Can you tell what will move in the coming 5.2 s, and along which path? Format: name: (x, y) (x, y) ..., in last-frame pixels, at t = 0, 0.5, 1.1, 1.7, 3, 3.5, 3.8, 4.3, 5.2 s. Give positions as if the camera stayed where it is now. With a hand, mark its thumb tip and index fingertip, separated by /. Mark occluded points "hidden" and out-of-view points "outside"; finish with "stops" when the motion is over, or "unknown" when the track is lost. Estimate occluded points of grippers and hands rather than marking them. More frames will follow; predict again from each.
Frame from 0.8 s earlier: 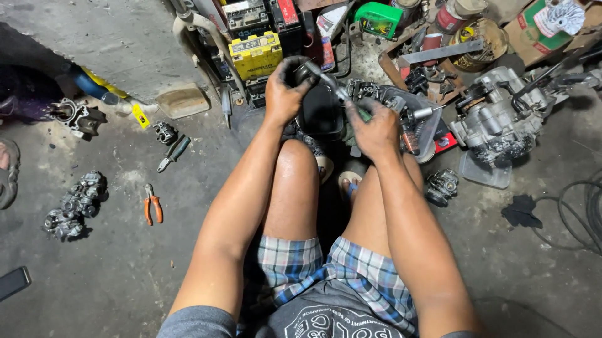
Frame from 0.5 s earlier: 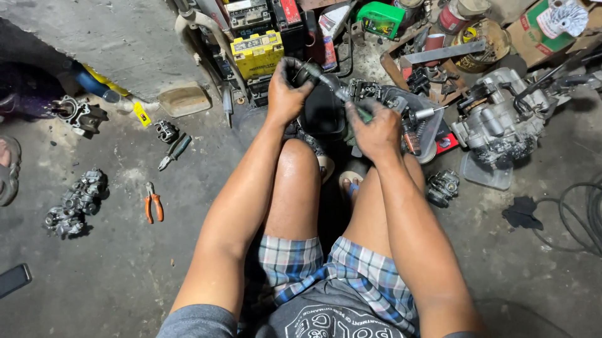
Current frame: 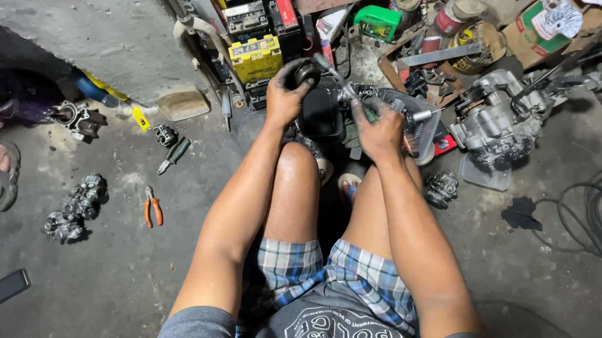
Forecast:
green-handled metal wrench: (347, 90) (350, 91) (354, 88) (345, 93) (346, 91) (355, 84) (353, 87) (353, 85) (357, 81)
left hand: (311, 84)/(306, 62) (310, 82)/(297, 66) (310, 83)/(295, 68) (314, 83)/(300, 65) (318, 78)/(309, 54) (314, 76)/(301, 68) (317, 76)/(302, 66) (315, 73)/(301, 54) (318, 75)/(307, 65)

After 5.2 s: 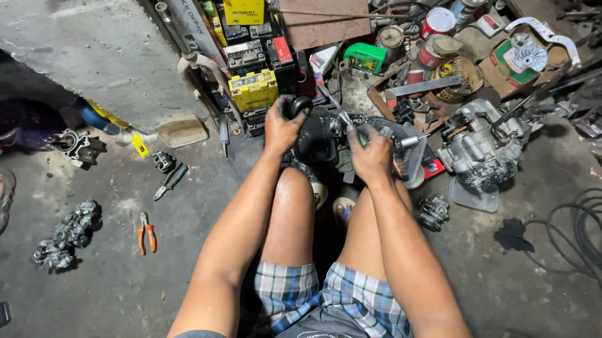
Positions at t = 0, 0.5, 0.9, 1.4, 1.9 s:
left hand: (309, 111)/(298, 102) (312, 110)/(302, 96) (310, 109)/(299, 99) (312, 110)/(303, 94) (313, 109)/(302, 88)

